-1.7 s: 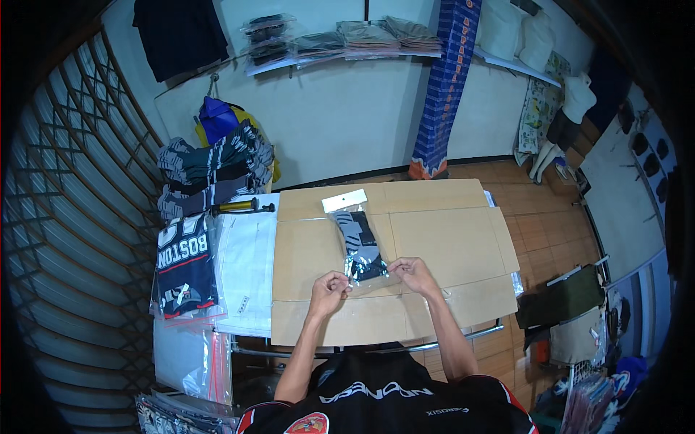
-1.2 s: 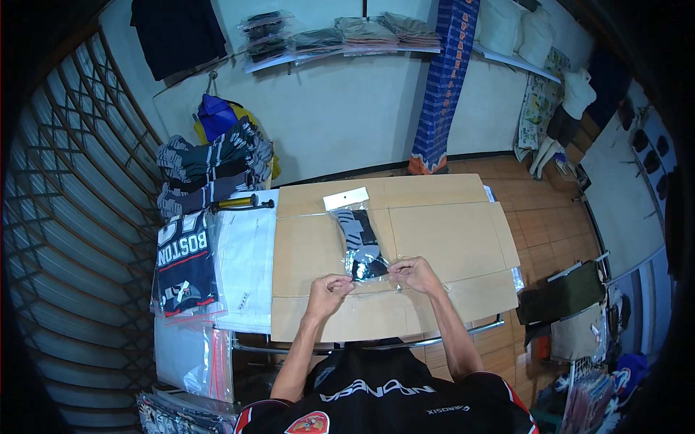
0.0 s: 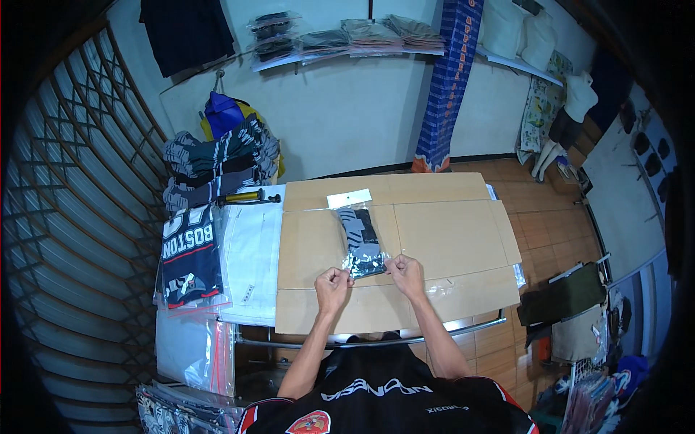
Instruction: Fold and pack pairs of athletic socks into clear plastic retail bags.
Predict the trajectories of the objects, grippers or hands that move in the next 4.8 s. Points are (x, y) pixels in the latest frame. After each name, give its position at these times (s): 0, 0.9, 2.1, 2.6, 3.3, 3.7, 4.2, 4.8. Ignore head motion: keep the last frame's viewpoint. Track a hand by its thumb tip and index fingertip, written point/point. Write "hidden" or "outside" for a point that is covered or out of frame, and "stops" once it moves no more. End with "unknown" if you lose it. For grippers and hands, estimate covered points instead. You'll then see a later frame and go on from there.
bagged black and gray socks: (359, 237) (365, 240) (373, 283) (374, 283) (375, 282) (372, 285) (378, 311) outside
left hand: (346, 269)/(347, 279) (363, 279)/(359, 268) (348, 246)/(344, 258) (329, 248)/(325, 259) (341, 251)/(341, 246) (346, 257)/(346, 255) (338, 295)/(336, 293) (307, 428)/(304, 426)
right hand: (387, 260)/(390, 270) (391, 256)/(395, 264) (359, 266)/(364, 244) (353, 275)/(357, 254) (353, 275)/(356, 255) (364, 274)/(373, 243) (357, 284)/(350, 279) (320, 410)/(320, 408)

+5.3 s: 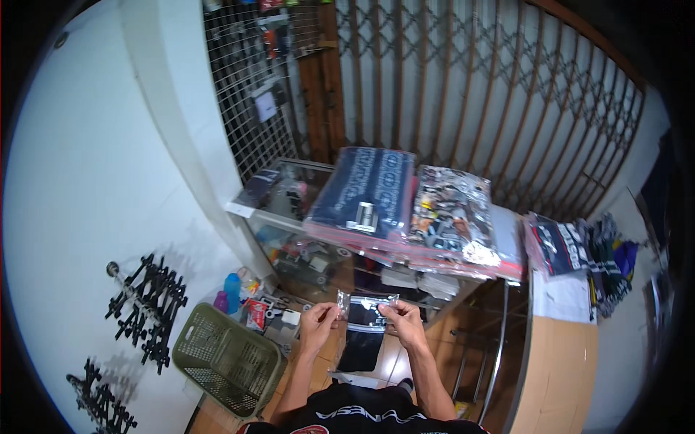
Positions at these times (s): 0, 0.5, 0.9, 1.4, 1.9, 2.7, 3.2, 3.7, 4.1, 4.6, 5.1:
bagged black and gray socks: (364, 336) (288, 242) (282, 203) (280, 207) (285, 200) (280, 192) (280, 192) (280, 192) hidden hidden hidden
left hand: (338, 308)/(340, 308) (275, 292)/(278, 288) (273, 230)/(276, 232) (274, 228)/(277, 231) (276, 225)/(279, 228) (289, 326)/(292, 325) (342, 343)/(343, 341) (435, 347)/(433, 344) (498, 358)/(497, 354) (569, 338)/(568, 336) (606, 305)/(608, 303)
right hand: (381, 306)/(382, 309) (323, 204)/(326, 210) (309, 176)/(311, 181) (301, 187)/(318, 189) (304, 181)/(326, 179) (311, 302)/(312, 302) (410, 354)/(411, 353) (524, 410)/(534, 411) (526, 407)/(536, 414) (536, 397)/(544, 409) (545, 396)/(548, 409)

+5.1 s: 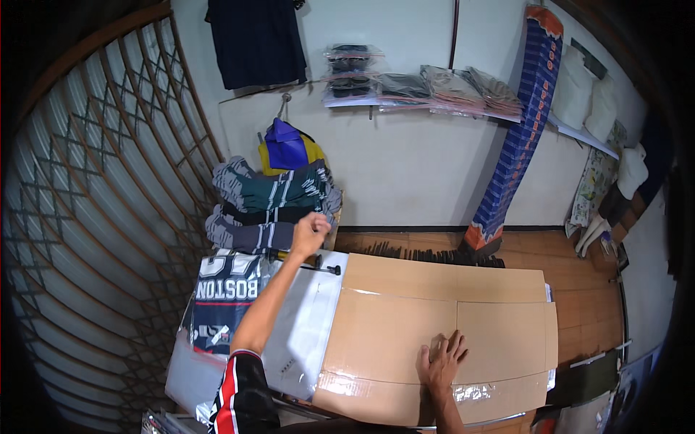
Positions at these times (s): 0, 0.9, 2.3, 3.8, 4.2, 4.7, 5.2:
green and gray athletic socks: (277, 192) (281, 188) (572, 377) (522, 348) (447, 361) stops
left hand: (325, 226)/(323, 220) (289, 175)/(283, 176) (564, 255)/(566, 264) (437, 386)/(434, 367) (365, 349)/(352, 332) (419, 367)/(408, 344) (420, 373)/(412, 349)
right hand: (425, 349)/(443, 337) (425, 352)/(442, 340) (540, 320)/(549, 280) (567, 278)/(570, 271) (504, 341)/(511, 331) (505, 344)/(508, 327) (507, 334)/(511, 324)

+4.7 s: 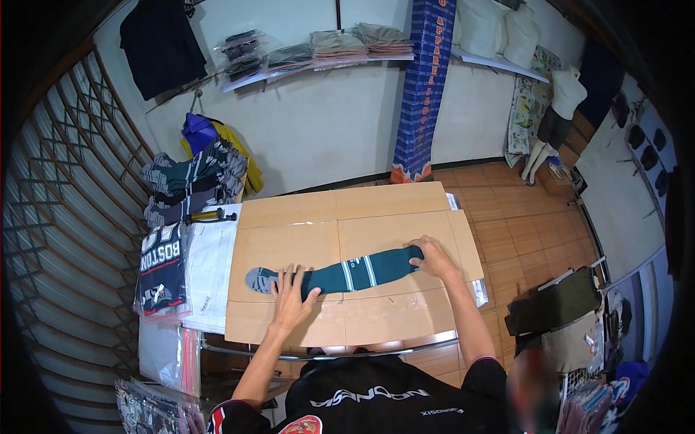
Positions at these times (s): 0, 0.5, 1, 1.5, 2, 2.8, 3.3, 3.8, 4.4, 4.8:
green and gray athletic socks: (337, 277) (336, 278) (337, 279) (334, 279) (335, 278) (310, 285) (306, 286) (329, 281) (317, 278) (314, 284)
left hand: (315, 291)/(299, 269) (322, 299)/(309, 275) (320, 302)/(319, 289) (362, 285)/(360, 272) (373, 287)/(365, 260) (272, 301)/(253, 292) (278, 281)/(248, 277) (335, 295)/(334, 284) (290, 316)/(285, 307) (241, 362)/(235, 357)
right hand: (412, 261)/(410, 243) (414, 250)/(415, 240) (413, 252)/(418, 238) (405, 265)/(425, 254) (393, 253)/(405, 252) (358, 269)/(363, 252) (352, 285)/(351, 263) (350, 294)/(362, 251) (343, 291)/(340, 264) (312, 300)/(309, 268)

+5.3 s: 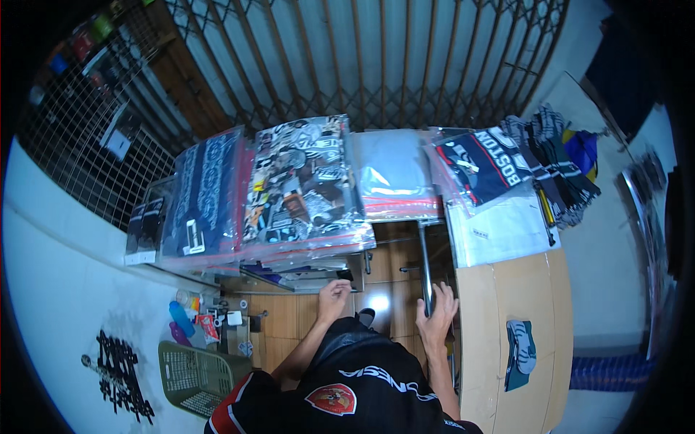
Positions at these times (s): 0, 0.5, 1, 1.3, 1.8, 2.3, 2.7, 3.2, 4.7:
green and gray athletic socks: (520, 354) (520, 354) (520, 354) (520, 354) (520, 354) (520, 354) (520, 354) (520, 354) (519, 379)
clear plastic bag with white header: hidden hidden hidden hidden (313, 257) (348, 302) (405, 319) (487, 325) (505, 306)
left hand: (349, 287)/(350, 283) (313, 253)/(307, 254) (317, 249)/(309, 253) (320, 247)/(308, 251) (315, 259)/(302, 259) (347, 323)/(338, 317) (351, 293)/(351, 290) (440, 301)/(436, 289) (478, 273)/(479, 253)
right hand: (422, 304)/(435, 287) (369, 313)/(371, 303) (376, 317)/(378, 308) (378, 319)/(380, 311) (370, 315)/(372, 307) (367, 311)/(366, 299) (457, 335)/(451, 326) (530, 350)/(539, 343) (491, 390)/(513, 397)

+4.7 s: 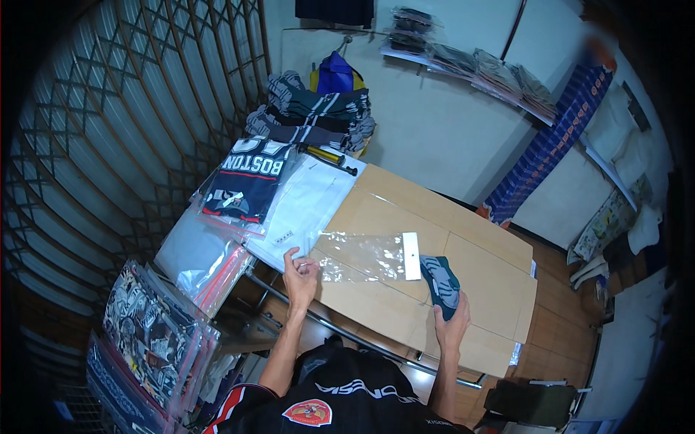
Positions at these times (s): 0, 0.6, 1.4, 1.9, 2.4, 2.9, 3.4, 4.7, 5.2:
green and gray athletic socks: (441, 285) (440, 283) (441, 282) (430, 296) (412, 308) (411, 304) (403, 298) (386, 281) (376, 261)
clear plastic bag with white header: (364, 257) (382, 226) (379, 244) (376, 240) (378, 241) (379, 239) (372, 235) hidden (364, 237)
left hand: (315, 263)/(300, 250) (365, 264)/(376, 261) (383, 293)/(382, 282) (382, 287)/(379, 283) (381, 283)/(379, 281) (380, 281)/(379, 279) (377, 281)/(376, 273) unknown
right hand: (438, 308)/(462, 292) (436, 308)/(462, 293) (425, 295)/(447, 274) (425, 307)/(439, 289) (407, 322)/(413, 299) (399, 314)/(413, 294) (386, 305)/(407, 285) (389, 316)/(402, 300) (385, 298)/(394, 281)

